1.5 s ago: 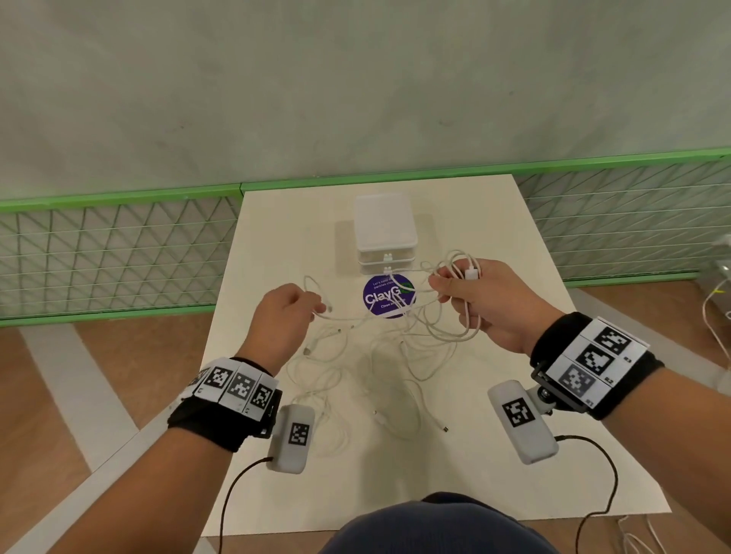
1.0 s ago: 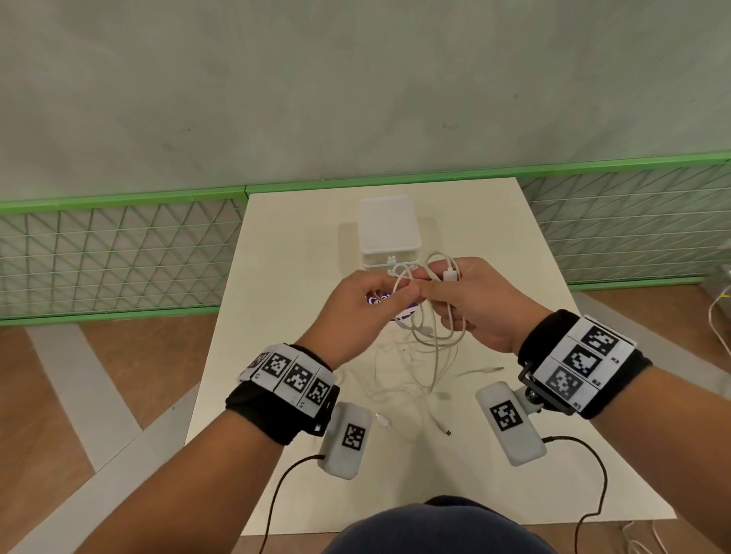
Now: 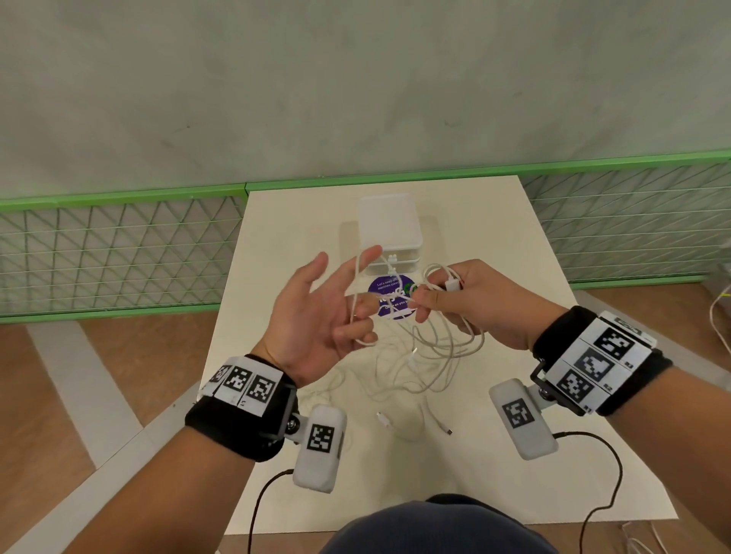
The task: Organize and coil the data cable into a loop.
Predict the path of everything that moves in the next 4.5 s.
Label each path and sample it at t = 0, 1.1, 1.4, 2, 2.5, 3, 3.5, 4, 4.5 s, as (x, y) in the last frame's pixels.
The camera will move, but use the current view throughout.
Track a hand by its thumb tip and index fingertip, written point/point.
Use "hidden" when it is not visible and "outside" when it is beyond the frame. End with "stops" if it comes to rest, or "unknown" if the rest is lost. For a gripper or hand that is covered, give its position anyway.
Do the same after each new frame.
bunch of white data cables: (432, 326) (431, 321) (445, 339) (428, 336) (433, 337) (423, 323) (443, 340) (472, 340) (487, 323)
left hand: (337, 258)/(384, 256) (408, 311)/(398, 350) (389, 326)/(378, 350) (385, 317)/(395, 303) (368, 321)/(380, 319) (375, 328)/(388, 321) (368, 342)/(389, 346) (302, 284)/(313, 306) (172, 298)/(186, 301)
right hand: (416, 292)/(424, 311) (414, 280)/(439, 300) (420, 303)/(428, 321) (400, 305)/(424, 320) (407, 309)/(433, 319) (412, 296)/(438, 308) (421, 310)/(443, 306) (445, 301)/(468, 318) (478, 286)/(503, 306)

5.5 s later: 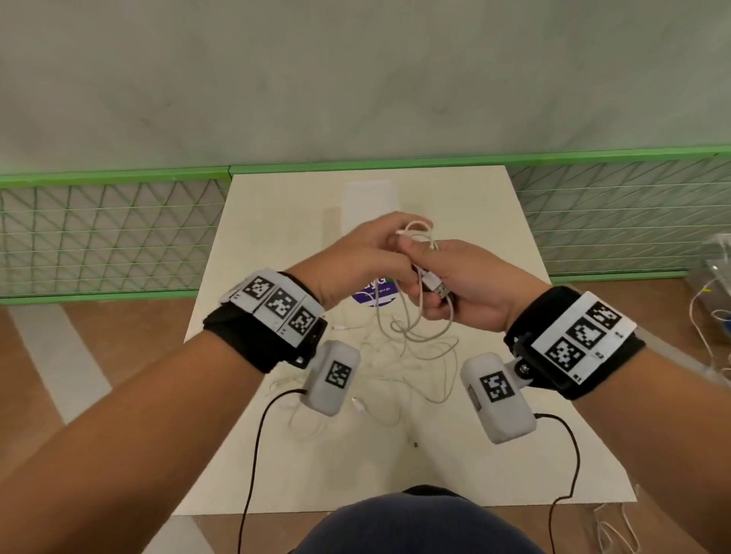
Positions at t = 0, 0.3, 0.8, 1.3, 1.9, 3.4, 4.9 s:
bunch of white data cables: (420, 297) (420, 310) (416, 312) (401, 305) (391, 280) (406, 294) hidden
left hand: (409, 278)/(424, 234) (435, 270)/(432, 267) (445, 294)/(430, 270) (384, 287)/(394, 289) (397, 225)/(364, 257) (296, 327)/(291, 321) unknown
right hand: (401, 240)/(402, 271) (420, 240)/(405, 273) (417, 260)/(401, 281) (423, 287)/(408, 293) (420, 248)/(442, 291) (428, 240)/(463, 291) unknown

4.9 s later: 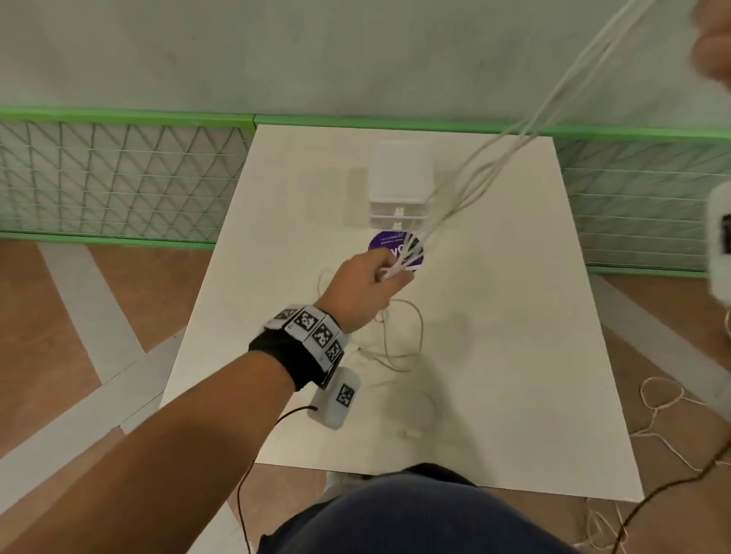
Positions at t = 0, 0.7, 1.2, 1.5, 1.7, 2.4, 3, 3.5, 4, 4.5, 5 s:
bunch of white data cables: hidden hidden hidden hidden hidden hidden hidden hidden (398, 238) (374, 261) (373, 262)
single white data cable: (405, 409) (405, 409) (405, 409) (405, 409) (405, 409) (405, 409) hidden hidden (375, 232) hidden hidden

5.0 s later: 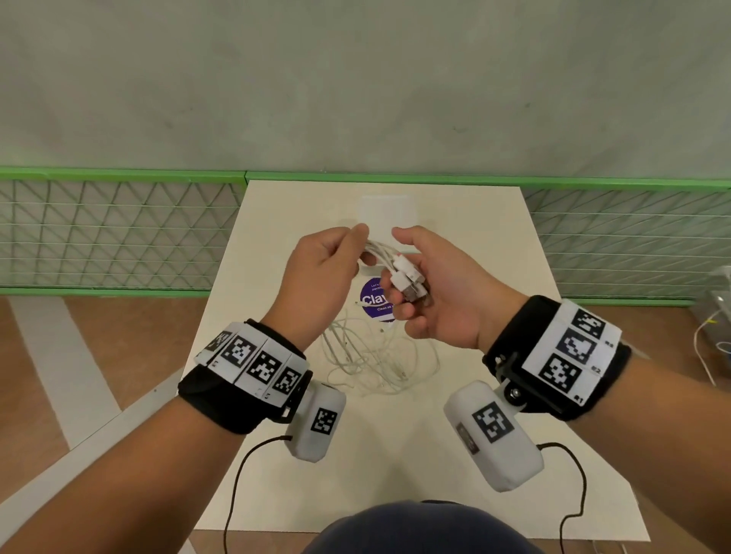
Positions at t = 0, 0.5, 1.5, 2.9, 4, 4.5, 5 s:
bunch of white data cables: (377, 320) (381, 323) (381, 342) (471, 285) (425, 270) (436, 283) (443, 347)
left hand: (360, 225)/(365, 269) (370, 243)/(351, 273) (387, 250)/(391, 259) (379, 321)/(326, 338) (408, 303)/(385, 314) (416, 318)/(391, 323) (400, 327)/(345, 343)
right hand: (387, 239)/(382, 286) (377, 233)/(374, 306) (366, 299)/(388, 318) (506, 173)/(513, 208) (431, 212)/(421, 255) (421, 241)/(414, 262) (400, 296)/(449, 325)

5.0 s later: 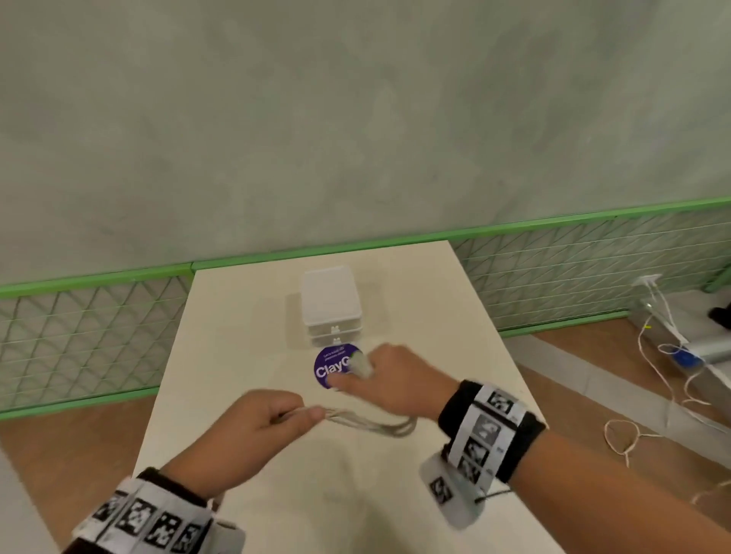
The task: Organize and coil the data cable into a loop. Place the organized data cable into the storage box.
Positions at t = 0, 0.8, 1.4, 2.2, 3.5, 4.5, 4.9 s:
bunch of white data cables: (371, 417) (356, 368) (363, 347) (333, 389) (334, 386) (304, 440) (304, 429)
left hand: (325, 408)/(277, 433) (318, 380)/(305, 419) (314, 404)/(315, 422) (313, 415)/(306, 410) (309, 356)/(315, 365) (324, 398)/(319, 405) (311, 395)/(295, 402)
right hand: (327, 374)/(379, 393) (336, 326)/(330, 352) (352, 311)/(351, 324) (286, 404)/(314, 409) (309, 346)/(294, 362) (281, 468)/(282, 462) (283, 447)/(279, 440)

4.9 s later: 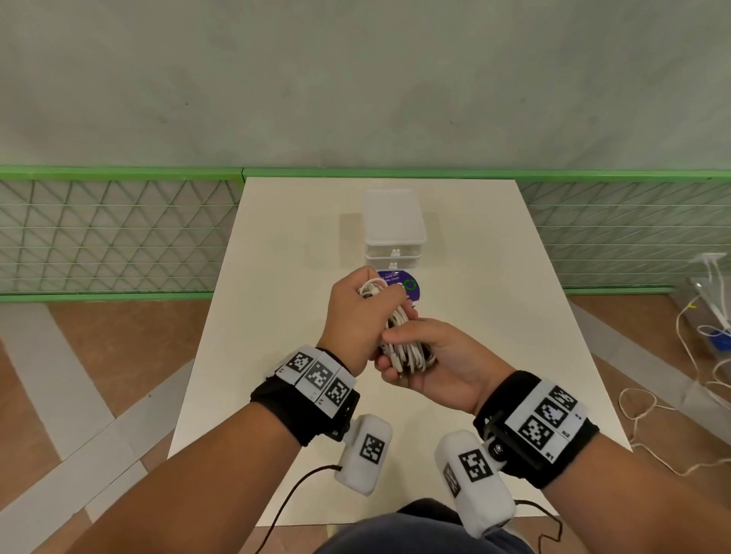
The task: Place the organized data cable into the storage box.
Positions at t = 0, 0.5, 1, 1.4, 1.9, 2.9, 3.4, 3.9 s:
bunch of white data cables: (399, 331) (420, 326) (443, 309) (422, 267) (390, 270) (398, 267) (398, 270) (400, 264)
clear plastic storage box drawer: (394, 264) (394, 264) (394, 264) (394, 274) (394, 281) (397, 277) (397, 276) (398, 264)
left hand: (404, 301)/(392, 304) (405, 276)/(414, 294) (401, 264)/(389, 282) (403, 287)/(397, 296) (403, 314)/(394, 325) (406, 305)/(391, 266) (408, 289)/(384, 266) (402, 276)/(384, 268)
right hand: (380, 344)/(374, 338) (414, 338)/(413, 338) (447, 326)/(462, 322) (427, 279)/(439, 278) (405, 287)/(406, 278) (404, 300)/(404, 273) (401, 292)/(408, 273) (422, 275)/(415, 268)

